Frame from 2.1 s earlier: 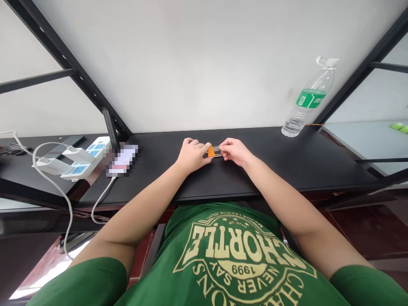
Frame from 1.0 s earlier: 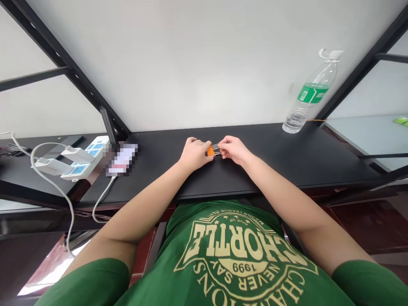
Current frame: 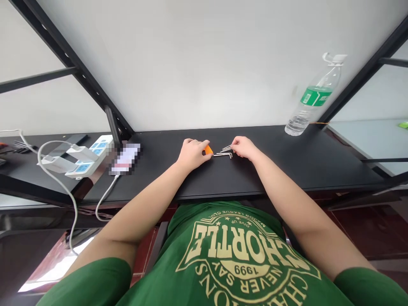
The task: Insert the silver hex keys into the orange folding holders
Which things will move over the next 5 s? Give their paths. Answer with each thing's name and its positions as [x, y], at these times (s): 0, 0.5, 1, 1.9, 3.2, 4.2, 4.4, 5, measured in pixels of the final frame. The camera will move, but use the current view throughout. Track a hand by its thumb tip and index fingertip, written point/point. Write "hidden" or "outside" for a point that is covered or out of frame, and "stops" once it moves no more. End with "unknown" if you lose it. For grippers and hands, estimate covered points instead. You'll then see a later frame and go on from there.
orange hex key holder: [208, 150] [208, 150] [209, 150] [208, 150] [208, 150] [215, 155] stops
left hand: [210, 154]/[210, 146] [210, 153]/[209, 146] [210, 154]/[210, 146] [210, 155]/[209, 147] [211, 155]/[210, 146] [215, 159]/[215, 150] stops
right hand: [231, 149]/[233, 148] [234, 147]/[235, 150] [233, 149]/[232, 148] [239, 150]/[236, 150] [237, 151]/[233, 152] [220, 153]/[218, 154] [220, 153]/[219, 154] [222, 154]/[222, 155]

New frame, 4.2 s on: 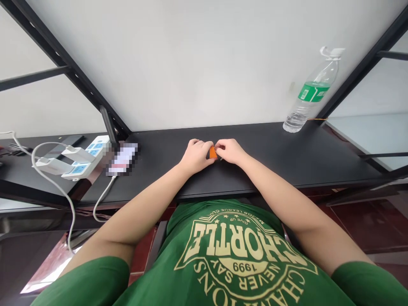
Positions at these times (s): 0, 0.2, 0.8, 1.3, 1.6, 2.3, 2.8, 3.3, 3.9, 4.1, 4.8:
orange hex key holder: [212, 153] [212, 153] [213, 154] [209, 152] [208, 151] [209, 151] [209, 152] [206, 149] [205, 148] [208, 151] [208, 148]
large silver hex key: [220, 154] [220, 154] [220, 154] [220, 154] [220, 154] [220, 154] [221, 150] [219, 156] [218, 150] [216, 154] [211, 154]
left hand: [213, 158]/[213, 148] [213, 158]/[213, 149] [213, 159]/[214, 149] [213, 158]/[209, 148] [212, 157]/[208, 147] [212, 158]/[208, 148] [212, 159]/[209, 148] [210, 156]/[206, 146] [209, 155]/[205, 145] [212, 157]/[209, 147] [210, 155]/[209, 142]
right hand: [218, 151]/[216, 152] [217, 151]/[216, 153] [220, 152]/[220, 153] [237, 151]/[239, 150] [237, 148]/[237, 146] [224, 152]/[226, 152] [228, 151]/[227, 154] [227, 156]/[224, 155] [224, 149]/[218, 152] [220, 154]/[215, 153] [225, 151]/[224, 155]

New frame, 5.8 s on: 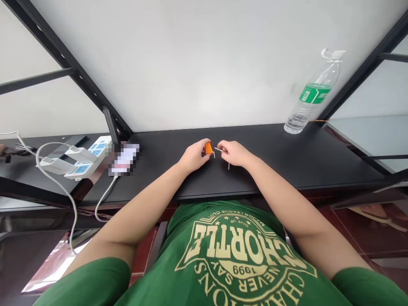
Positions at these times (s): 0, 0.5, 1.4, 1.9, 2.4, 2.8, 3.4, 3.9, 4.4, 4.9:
large silver hex key: [213, 153] [215, 155] [217, 159] [219, 161] [217, 154] [216, 156] [213, 153] stops
silver hex key: [229, 165] [230, 165] [230, 165] [230, 165] [230, 165] [230, 165] [228, 163] [226, 161] [214, 185] [214, 185]
left hand: [208, 155]/[210, 142] [211, 155]/[213, 143] [213, 160]/[217, 147] [214, 160]/[218, 149] [213, 155]/[215, 144] [214, 156]/[215, 145] [211, 154]/[211, 143] stops
right hand: [224, 154]/[218, 152] [217, 153]/[213, 154] [219, 156]/[217, 156] [215, 158]/[220, 158] [213, 145]/[220, 147] [214, 151]/[217, 152] [225, 159]/[222, 161] [229, 160]/[227, 160] [224, 165]/[221, 166] [217, 175]/[224, 174]

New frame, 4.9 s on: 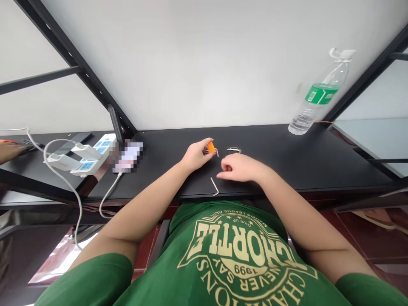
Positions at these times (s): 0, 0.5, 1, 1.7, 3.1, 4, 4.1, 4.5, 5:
orange hex key holder: [211, 147] [212, 147] [212, 149] [214, 149] [212, 149] [213, 152] stops
large silver hex key: [216, 152] [216, 152] [217, 155] [219, 155] [217, 155] [218, 158] stops
silver hex key: [215, 186] [223, 155] [222, 150] [220, 151] [216, 152] hidden hidden hidden hidden
small silver hex key: [233, 149] hidden hidden hidden [231, 149] [221, 151] stops
left hand: [214, 154]/[213, 142] [214, 154]/[215, 141] [216, 155]/[216, 142] [216, 155]/[217, 142] [216, 157]/[215, 145] [214, 158]/[218, 147] stops
right hand: [219, 175]/[226, 173] [229, 163]/[227, 162] [226, 151]/[224, 151] [217, 149]/[222, 148] [238, 152]/[236, 153] [227, 156]/[218, 152] [224, 156]/[217, 153] [223, 152]/[219, 154] [220, 151]/[220, 155]

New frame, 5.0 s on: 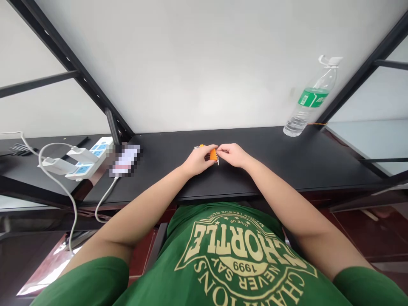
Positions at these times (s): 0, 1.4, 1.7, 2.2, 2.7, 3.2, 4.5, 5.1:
small silver hex key: hidden hidden [227, 152] [227, 155] [219, 153] [217, 151] stops
right hand: [218, 153]/[218, 158] [217, 146]/[222, 151] [229, 153]/[230, 154] [229, 160]/[230, 160] [219, 156]/[214, 152] [217, 152]/[217, 155] [221, 144]/[216, 145] [218, 142]/[214, 148]

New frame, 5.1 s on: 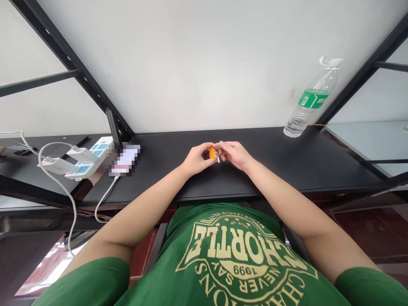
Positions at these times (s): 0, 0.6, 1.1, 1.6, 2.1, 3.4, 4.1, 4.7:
thin silver hex key: [225, 149] [225, 149] [227, 151] [228, 153] [230, 155] hidden [237, 160] [232, 160]
right hand: [219, 142]/[214, 148] [222, 151]/[225, 140] [228, 151]/[225, 148] [232, 153]/[231, 155] [233, 159]/[232, 157] [221, 153]/[228, 150] [232, 142]/[234, 150] [236, 161]/[234, 162]

